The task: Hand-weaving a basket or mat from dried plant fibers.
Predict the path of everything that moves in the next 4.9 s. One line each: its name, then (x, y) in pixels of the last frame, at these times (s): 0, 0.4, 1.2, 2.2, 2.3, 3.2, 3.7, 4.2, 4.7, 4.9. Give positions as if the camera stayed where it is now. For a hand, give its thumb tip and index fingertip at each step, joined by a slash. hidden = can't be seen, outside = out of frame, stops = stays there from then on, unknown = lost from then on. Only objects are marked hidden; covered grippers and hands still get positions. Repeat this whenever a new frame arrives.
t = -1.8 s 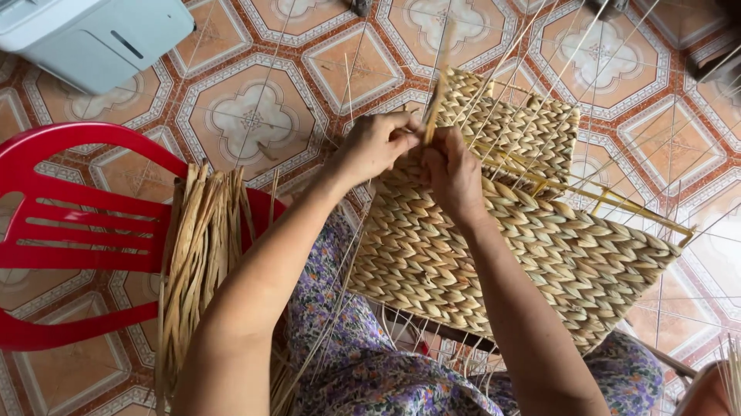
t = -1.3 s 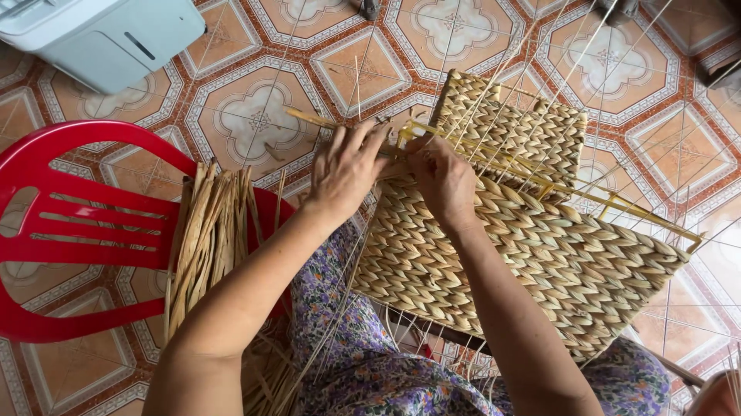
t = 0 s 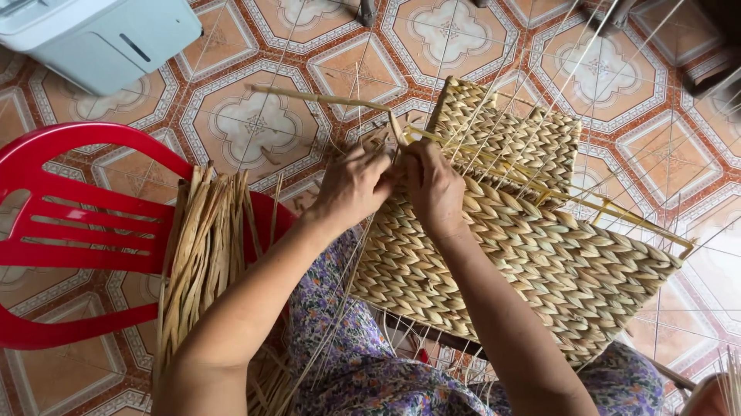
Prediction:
woven basket on yellow wire frame: (501, 243) (504, 242) (503, 239) (515, 249) stops
short pale dried fiber strand: (396, 127) (349, 201) (367, 191) stops
short brown dried fiber strand: (318, 98) (409, 82) (458, 115) (334, 134) (341, 144) stops
thin pale reed stick: hidden hidden hidden outside outside (736, 368) (549, 341) (552, 262) (538, 248) (536, 247)
left hand: (385, 178)/(384, 171) (393, 151)/(406, 145) (380, 133)/(387, 138) (278, 119)/(281, 112) (279, 127)/(276, 118) (539, 277)/(550, 269) (596, 277)/(620, 286) (545, 260)/(567, 258) (543, 275)/(559, 276) (540, 268)/(551, 270)
right hand: (411, 153)/(411, 154) (407, 180)/(406, 154) (596, 326)/(593, 308) outside outside (706, 325)/(708, 320) outside (587, 288)/(580, 286) (551, 251)/(548, 250) (549, 257)/(544, 249)

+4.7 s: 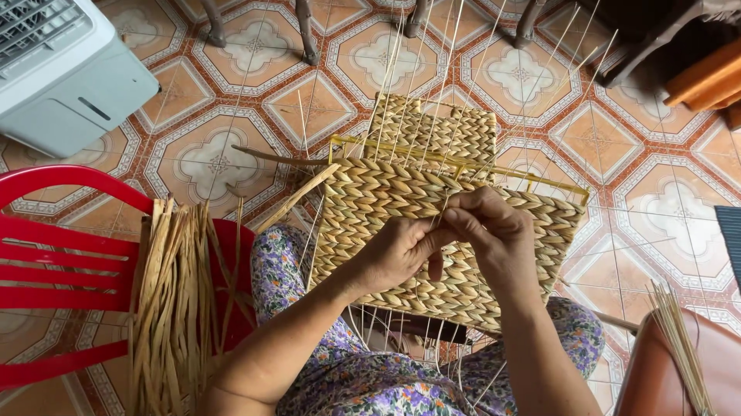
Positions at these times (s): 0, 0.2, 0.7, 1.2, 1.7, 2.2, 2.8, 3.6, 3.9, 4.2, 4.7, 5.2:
short pale dried fiber strand: (296, 195) (296, 195) (296, 195) (296, 195) (296, 195) (296, 195) (293, 184) (261, 99) (235, 179) (230, 173) (227, 159) (259, 215)
thin pale reed stick: (442, 214) (438, 213) (371, 224) (342, 191) (301, 157) (294, 137) (301, 133) (319, 124) (326, 120) (335, 111) (318, 112) (301, 114)
left hand: (450, 237)/(467, 236) (443, 230)/(457, 231) (316, 145)/(346, 161) (265, 155)/(297, 159) (322, 211)/(323, 200) (307, 187)/(302, 176) (332, 172)/(325, 167) (333, 167)/(333, 166) (333, 169)/(337, 165) (340, 162)/(344, 158) (330, 150)/(337, 159) (322, 148)/(327, 150)
right hand: (452, 214)/(449, 213) (449, 219)/(444, 213) (440, 230)/(438, 228) (435, 201)/(432, 201) (484, 65)/(477, 60) (328, 149)/(343, 153) (327, 150)/(326, 153) (324, 151)/(324, 148) (339, 145)/(340, 139) (350, 149)/(354, 145) (335, 147)/(345, 146) (347, 179)/(349, 169)

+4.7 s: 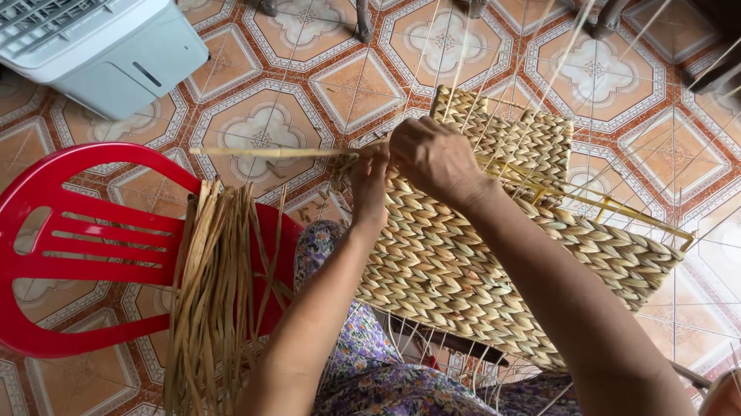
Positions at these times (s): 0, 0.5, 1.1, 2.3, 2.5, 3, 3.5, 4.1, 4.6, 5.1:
short pale dried fiber strand: (284, 151) (319, 214) (450, 245) (440, 172) (443, 173) (465, 111) (463, 231) (458, 226) stops
short brown dried fiber strand: hidden hidden (405, 189) (418, 192) (418, 187) (437, 181) (457, 175) (478, 179) (478, 179) hidden
thin pale reed stick: (386, 111) (367, 112) stops
left hand: (387, 150)/(393, 159) (383, 149)/(387, 151) (400, 166)/(406, 162) (419, 153)/(424, 153) (414, 144)/(419, 147) (422, 154)/(424, 153) (442, 153)/(445, 153) (399, 164)/(403, 158) (419, 166)/(421, 147) (247, 240)/(246, 236)
right hand: (397, 149)/(407, 149) (406, 185)/(408, 173) (424, 204)/(425, 189) (464, 181)/(473, 181) (459, 184)/(456, 174) (440, 164)/(442, 145) (456, 172)/(469, 170) (507, 218)/(504, 209) (490, 211)/(504, 179) (492, 244)/(494, 233)

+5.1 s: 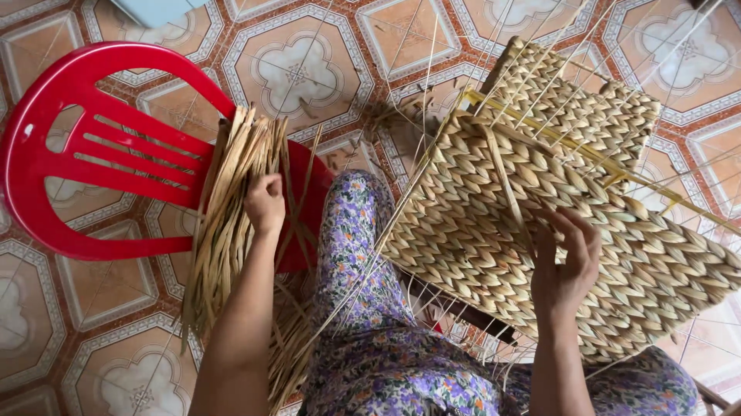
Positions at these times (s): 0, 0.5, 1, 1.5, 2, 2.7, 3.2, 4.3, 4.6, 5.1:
woven basket on yellow wire frame: (544, 220) (544, 220) (544, 220) (544, 220) (544, 220) (554, 231) (548, 229) stops
short pale dried fiber strand: (507, 191) (507, 191) (507, 191) (507, 191) (507, 191) (507, 191) (505, 159) (599, 145) (570, 171) hidden
long dried fiber strand: hidden hidden (213, 145) (518, 241) (561, 240) (630, 238) (626, 249) (538, 253) (539, 262) (635, 250)
left hand: (279, 179)/(278, 175) (277, 189)/(276, 191) (215, 149)/(208, 142) (475, 232)/(473, 223) (502, 125)/(497, 118) (485, 141)/(486, 139) (507, 121)/(509, 115) (515, 135)/(518, 131) (514, 109)/(517, 110) (531, 145)/(533, 134)
right hand: (543, 226)/(548, 214) (550, 239)/(552, 228) (553, 240)/(553, 230) (604, 266)/(605, 252) unknown

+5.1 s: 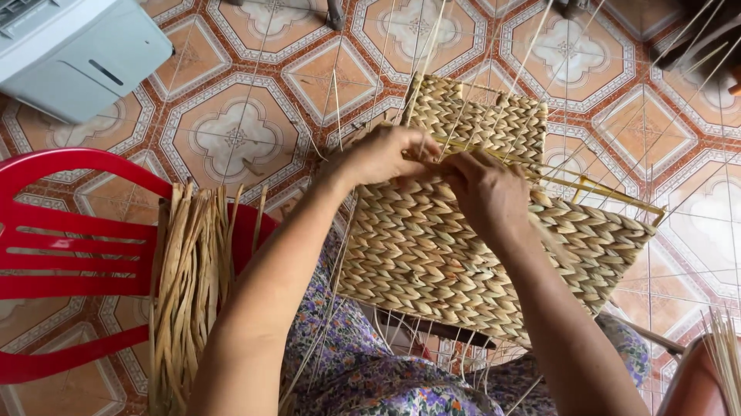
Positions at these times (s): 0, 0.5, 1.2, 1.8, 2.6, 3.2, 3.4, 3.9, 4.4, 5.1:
short pale dried fiber strand: hidden hidden (442, 222) (450, 222) (480, 137) (481, 182) (476, 181) hidden hidden (478, 207)
long dried fiber strand: (544, 231) (533, 196) (569, 182) (531, 196) (515, 248) (503, 286) (504, 286) (605, 254) (584, 99) (499, 188)
left hand: (433, 161)/(433, 151) (419, 153)/(425, 147) (432, 166)/(437, 163) (431, 150)/(432, 144) (444, 156)/(443, 154) (461, 163)/(464, 162) (445, 151)/(446, 149) (468, 170)/(466, 164) (459, 159)/(462, 151) (472, 157)/(471, 164)
right hand: (444, 172)/(450, 167) (443, 166)/(453, 141) (469, 168)/(477, 147) (452, 172)/(461, 172) (469, 162)/(468, 149) (487, 185)/(505, 184) (486, 191)/(505, 190) (499, 180)/(504, 177) (489, 160)/(486, 159) (506, 200)/(515, 196)

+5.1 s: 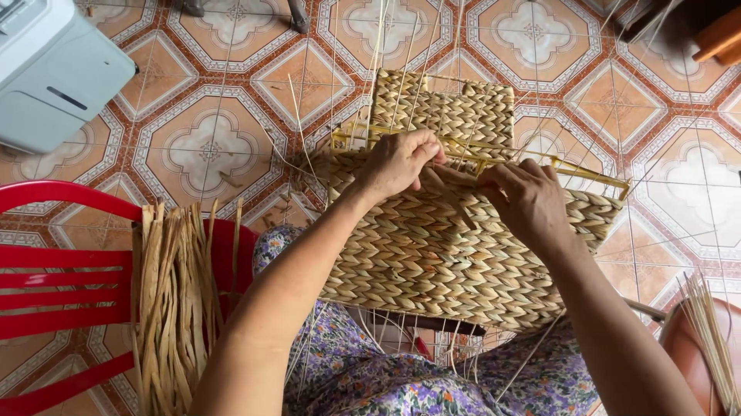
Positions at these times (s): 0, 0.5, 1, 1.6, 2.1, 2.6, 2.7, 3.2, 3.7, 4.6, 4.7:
long dried fiber strand: (469, 178) (462, 180) (465, 150) (507, 241) (467, 209) stops
long dried fiber strand: hidden hidden hidden hidden hidden hidden hidden (160, 276) (310, 230) (634, 367) (650, 403)
left hand: (440, 150)/(440, 157) (437, 164)/(439, 147) (442, 164)/(441, 163) (454, 158)/(457, 157) (258, 236)/(260, 223) (194, 279)/(191, 273) (179, 280)/(171, 273) (167, 268)/(163, 267) (295, 256)/(301, 259) (422, 210)/(425, 200) (432, 184)/(432, 175)
right hand: (478, 189)/(487, 185) (474, 199)/(467, 193) (459, 167)/(459, 165) (484, 178)/(496, 180) (506, 228)/(512, 218) (515, 233)/(509, 224) (515, 235)/(508, 226) (508, 231)/(507, 221) (489, 242)/(486, 228) outside outside/(733, 227)

